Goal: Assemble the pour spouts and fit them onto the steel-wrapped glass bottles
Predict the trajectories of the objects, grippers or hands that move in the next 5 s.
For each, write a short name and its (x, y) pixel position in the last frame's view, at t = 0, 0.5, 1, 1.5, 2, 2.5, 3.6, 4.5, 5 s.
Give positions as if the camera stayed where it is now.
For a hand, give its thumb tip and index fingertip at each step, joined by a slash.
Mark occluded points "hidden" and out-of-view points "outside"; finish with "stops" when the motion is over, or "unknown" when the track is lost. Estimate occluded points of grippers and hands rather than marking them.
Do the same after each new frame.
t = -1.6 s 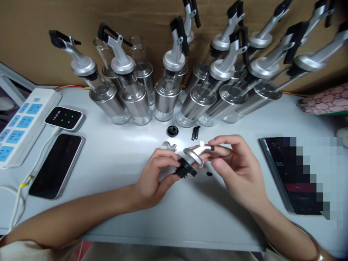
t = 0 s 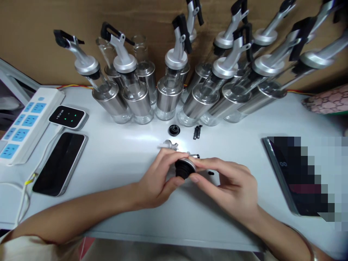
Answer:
silver pour spout: (188, 159) (183, 157) (184, 160) (185, 172) (188, 160) (184, 157) (180, 161) (178, 171) (179, 170)
black ribbed stopper: (183, 169) (184, 168) (184, 169) (183, 178) (191, 169) (186, 166) (177, 170) (172, 178) (174, 178)
black flip lever: (195, 133) (195, 133) (195, 133) (195, 133) (195, 133) (195, 133) (198, 152) (186, 154) (186, 156)
left hand: (184, 184)/(195, 155) (181, 173)/(190, 155) (185, 178)/(185, 157) (179, 186)/(182, 174) (188, 183)/(181, 165) (185, 175)/(189, 156) (181, 174)/(178, 146) (177, 183)/(186, 150) (178, 182)/(189, 146)
right hand: (189, 173)/(187, 169) (188, 172)/(182, 161) (188, 176)/(178, 168) (191, 189)/(190, 183) (191, 177)/(191, 164) (188, 172)/(190, 160) (197, 155)/(204, 159) (192, 162)/(200, 169) (187, 167)/(196, 172)

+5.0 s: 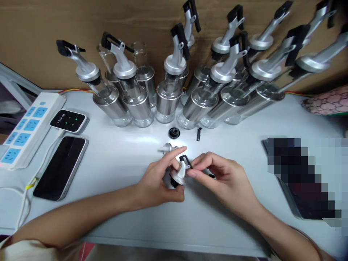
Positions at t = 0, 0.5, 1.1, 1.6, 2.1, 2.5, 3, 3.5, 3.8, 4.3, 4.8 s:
silver pour spout: (179, 174) (180, 172) (176, 169) (178, 177) (178, 174) (179, 180) (190, 179) (203, 177) (217, 173) (221, 197) hidden
black ribbed stopper: (174, 182) (174, 180) (168, 176) (170, 184) (171, 180) (172, 188) (181, 179) (195, 183) hidden hidden hidden
black flip lever: (185, 160) (189, 160) (186, 161) (189, 168) (186, 164) (188, 168) (207, 175) (214, 166) (225, 161) (193, 103) (153, 27)
left hand: (178, 185)/(188, 149) (177, 183)/(191, 154) (175, 182)/(188, 151) (177, 188)/(193, 162) (179, 185)/(186, 150) (181, 194)/(183, 151) (185, 188)/(187, 169) (191, 188)/(194, 168) (185, 181)/(191, 168) (186, 174)/(189, 165) (182, 175)/(187, 166)
right hand: (187, 170)/(196, 175) (188, 169)/(197, 175) (192, 162)/(187, 166) (188, 170)/(186, 169) (188, 169)/(181, 169) (183, 183)/(182, 173) (207, 178)/(187, 181) (214, 154)/(205, 173) (217, 150)/(221, 169) (211, 172)/(215, 193) (147, 39)/(133, 45)

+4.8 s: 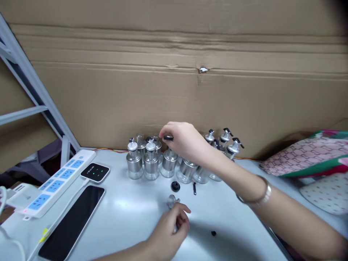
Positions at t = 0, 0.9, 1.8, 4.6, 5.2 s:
silver pour spout: hidden hidden hidden (185, 174) (162, 152)
black flip lever: (169, 138) (182, 100) (203, 176) (185, 162) (166, 142)
steel-wrapped glass bottle: (158, 149) (165, 121) (189, 217) (186, 214) (155, 173)
left hand: (187, 226)/(190, 216) (187, 227)/(189, 214) outside/(197, 219) (198, 248)/(193, 206) outside/(203, 240)
right hand: (166, 141)/(161, 141) (172, 106)/(172, 105) (188, 175)/(190, 182) (183, 179)/(179, 156) (161, 157)/(158, 131)

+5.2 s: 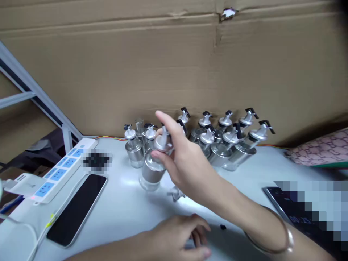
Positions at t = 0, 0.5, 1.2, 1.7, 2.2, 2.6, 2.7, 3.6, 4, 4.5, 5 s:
silver pour spout: (163, 141) (155, 120) (158, 118) stops
black flip lever: (170, 128) (155, 113) stops
steel-wrapped glass bottle: (154, 167) (158, 150) (162, 134) stops
silver pour spout: (176, 194) (176, 194) (176, 194) (176, 194) (176, 194) (176, 194) (177, 193) (177, 181) (131, 209) (162, 202) (197, 195)
left hand: (209, 258)/(211, 234) (207, 253)/(212, 234) (202, 249)/(211, 242) (201, 246)/(211, 245) (201, 246)/(211, 246) (202, 247)/(211, 251) (203, 247)/(211, 251) (200, 220)/(199, 208) (201, 244)/(208, 248) (203, 248)/(209, 245) (201, 222)/(200, 208)
right hand: (160, 148)/(154, 113) (156, 142)/(142, 123) (166, 167)/(156, 163) (191, 197)/(181, 205) unknown

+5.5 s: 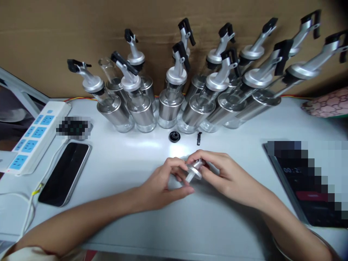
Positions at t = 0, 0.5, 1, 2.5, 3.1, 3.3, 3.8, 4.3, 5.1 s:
silver pour spout: (195, 170) (191, 171) (190, 168) (187, 165) (186, 164) (188, 167) (194, 159) (195, 161) (196, 157)
small black nozzle tip: (212, 181) (212, 181) hidden (196, 156) (196, 155) (198, 154) (202, 150) hidden hidden
black ribbed stopper: (175, 136) (175, 136) (175, 136) (175, 136) (175, 136) (175, 136) (175, 136) (167, 140) (188, 173)
left hand: (191, 189)/(186, 171) (191, 187)/(191, 175) (190, 186)/(187, 171) (188, 182)/(189, 155) (186, 179)/(190, 152) (189, 184)/(193, 156) (171, 156)/(174, 132) (168, 153)/(172, 145) (180, 177)/(193, 168)
right hand: (194, 166)/(184, 169) (219, 181)/(212, 179) (198, 158)/(188, 156) (198, 157)/(196, 155) (195, 157)/(196, 155) (192, 159)/(198, 159) (205, 150)/(210, 156) (204, 149)/(210, 156) (208, 148)/(212, 151)

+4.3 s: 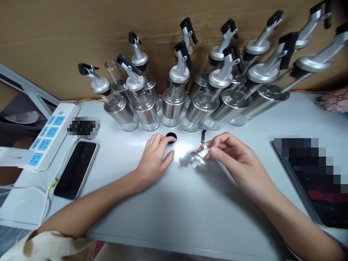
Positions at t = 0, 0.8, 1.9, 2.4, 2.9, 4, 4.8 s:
silver pour spout: (199, 157) (200, 153) (196, 155) (194, 153) (198, 153) (189, 159) (189, 156)
small black nozzle tip: hidden hidden hidden hidden (211, 149) (199, 150) hidden
black ribbed stopper: (171, 138) (192, 170) (187, 157) (185, 156) (190, 158) (185, 166) (187, 163)
left hand: (172, 151)/(176, 142) (184, 173)/(197, 164) (183, 166)/(193, 147) (181, 162)/(193, 144) (183, 164)/(197, 147) (181, 172)/(190, 156) (188, 172)/(196, 153)
right hand: (208, 146)/(214, 152) (211, 145)/(217, 147) (202, 150)/(214, 155) (201, 149)/(211, 153) (200, 150)/(213, 150) (190, 169)/(182, 158) (189, 169)/(186, 161)

